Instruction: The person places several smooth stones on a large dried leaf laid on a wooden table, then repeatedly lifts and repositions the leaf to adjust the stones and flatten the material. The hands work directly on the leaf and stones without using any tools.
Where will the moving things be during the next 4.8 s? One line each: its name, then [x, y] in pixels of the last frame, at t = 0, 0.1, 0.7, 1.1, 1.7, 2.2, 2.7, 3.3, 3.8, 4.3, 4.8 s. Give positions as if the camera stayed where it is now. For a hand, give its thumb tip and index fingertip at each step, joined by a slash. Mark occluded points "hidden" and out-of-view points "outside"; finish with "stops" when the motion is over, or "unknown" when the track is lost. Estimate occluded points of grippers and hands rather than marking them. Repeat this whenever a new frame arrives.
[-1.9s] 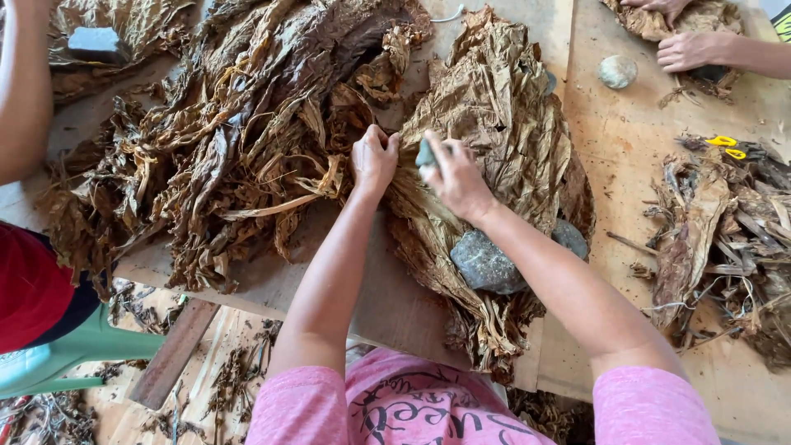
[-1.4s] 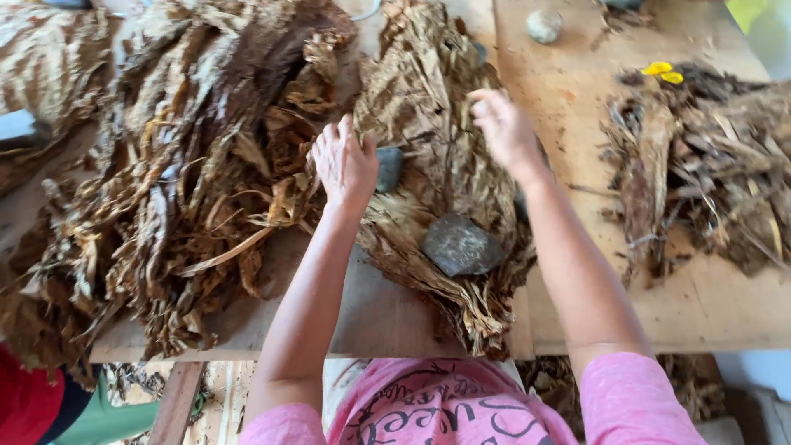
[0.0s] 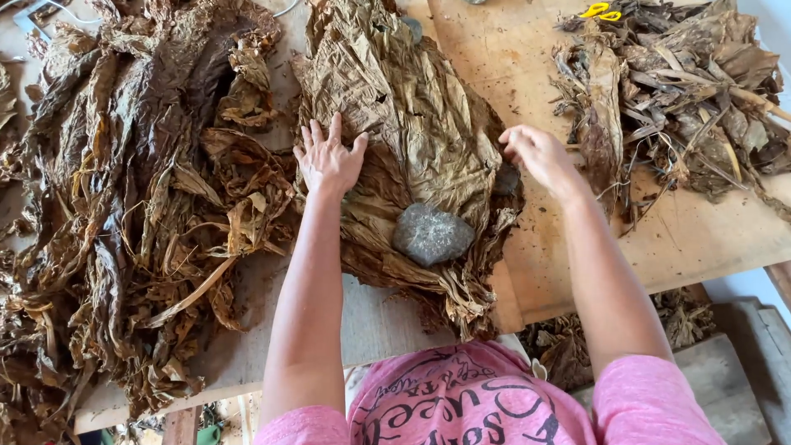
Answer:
dark gray oval stone: [507, 180] [507, 175] [533, 123] [538, 115] stops
right hand: [510, 146]/[504, 146] [502, 181]/[501, 156] [521, 152]/[533, 114] [465, 109]/[478, 116] [474, 117]/[481, 120] [483, 179]/[496, 167] [496, 211]/[499, 206] [480, 134]/[488, 145] [496, 133]/[497, 130] [482, 110]/[482, 113] [481, 139]/[493, 131]

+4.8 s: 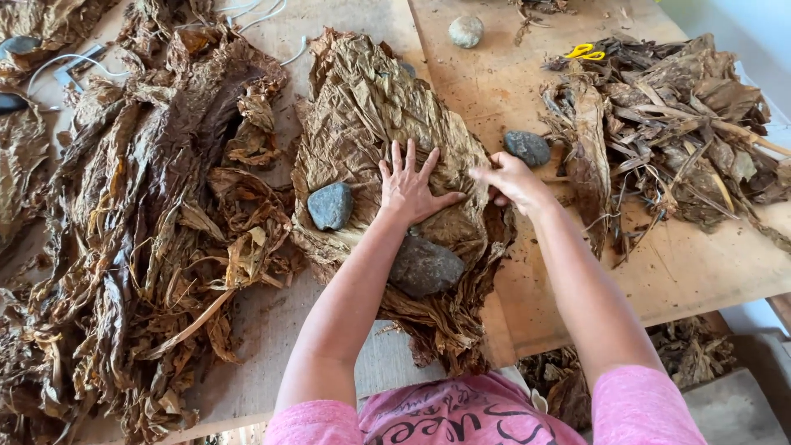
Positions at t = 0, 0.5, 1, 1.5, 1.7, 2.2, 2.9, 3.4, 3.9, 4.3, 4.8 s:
dark gray oval stone: [526, 147] [517, 147] [485, 127] [457, 156] [456, 154] [460, 155] [467, 162] stops
oblong blue-gray stone: [405, 69] [405, 69] [405, 69] [405, 69] [405, 69] [405, 69] [401, 70] [396, 63] [463, 74] stops
large dried tobacco leaf: [402, 174] [398, 176] [398, 176] [398, 176] [398, 176] [398, 176] [398, 176] [398, 176] [398, 176] [396, 175] [385, 170]
left hand: [464, 200]/[437, 151] [467, 205]/[438, 153] [466, 206]/[436, 153] [463, 205]/[435, 154] [459, 178]/[431, 136] [430, 159]/[398, 126] [428, 155]/[397, 123] [427, 154]/[396, 123] [428, 161]/[399, 127] [424, 156]/[395, 123] [425, 155]/[395, 125]
right hand: [473, 174]/[487, 166] [505, 166]/[514, 135] [474, 136]/[474, 112] [460, 176]/[454, 146] [459, 173]/[452, 145] [455, 164]/[455, 146] [407, 85]/[398, 61] [405, 81]/[390, 54] [464, 92]/[481, 70] [365, 64]/[386, 71] [330, 53]/[332, 25]

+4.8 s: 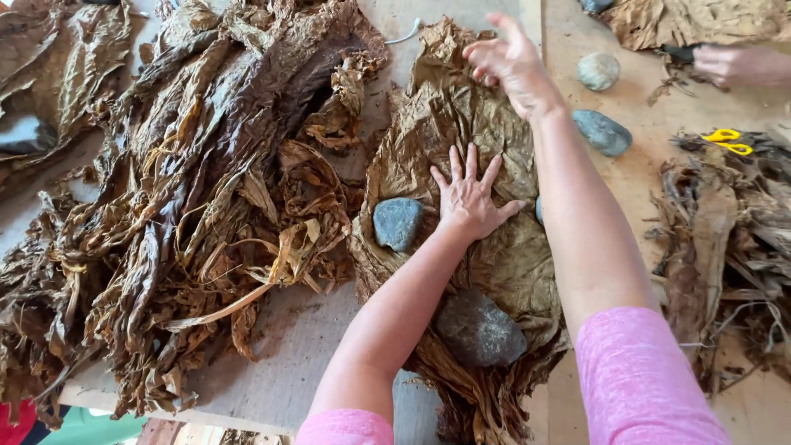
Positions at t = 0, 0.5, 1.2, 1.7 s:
large dried tobacco leaf: [467, 198] [473, 197] [525, 181] [509, 206]
left hand: [524, 202]/[498, 154] [530, 202]/[503, 158] [572, 12]/[549, 32] [526, 134]/[546, 102]
right hand: [470, 59]/[478, 24] [483, 80]/[477, 79] outside/[628, 1] [643, 95]/[662, 87]

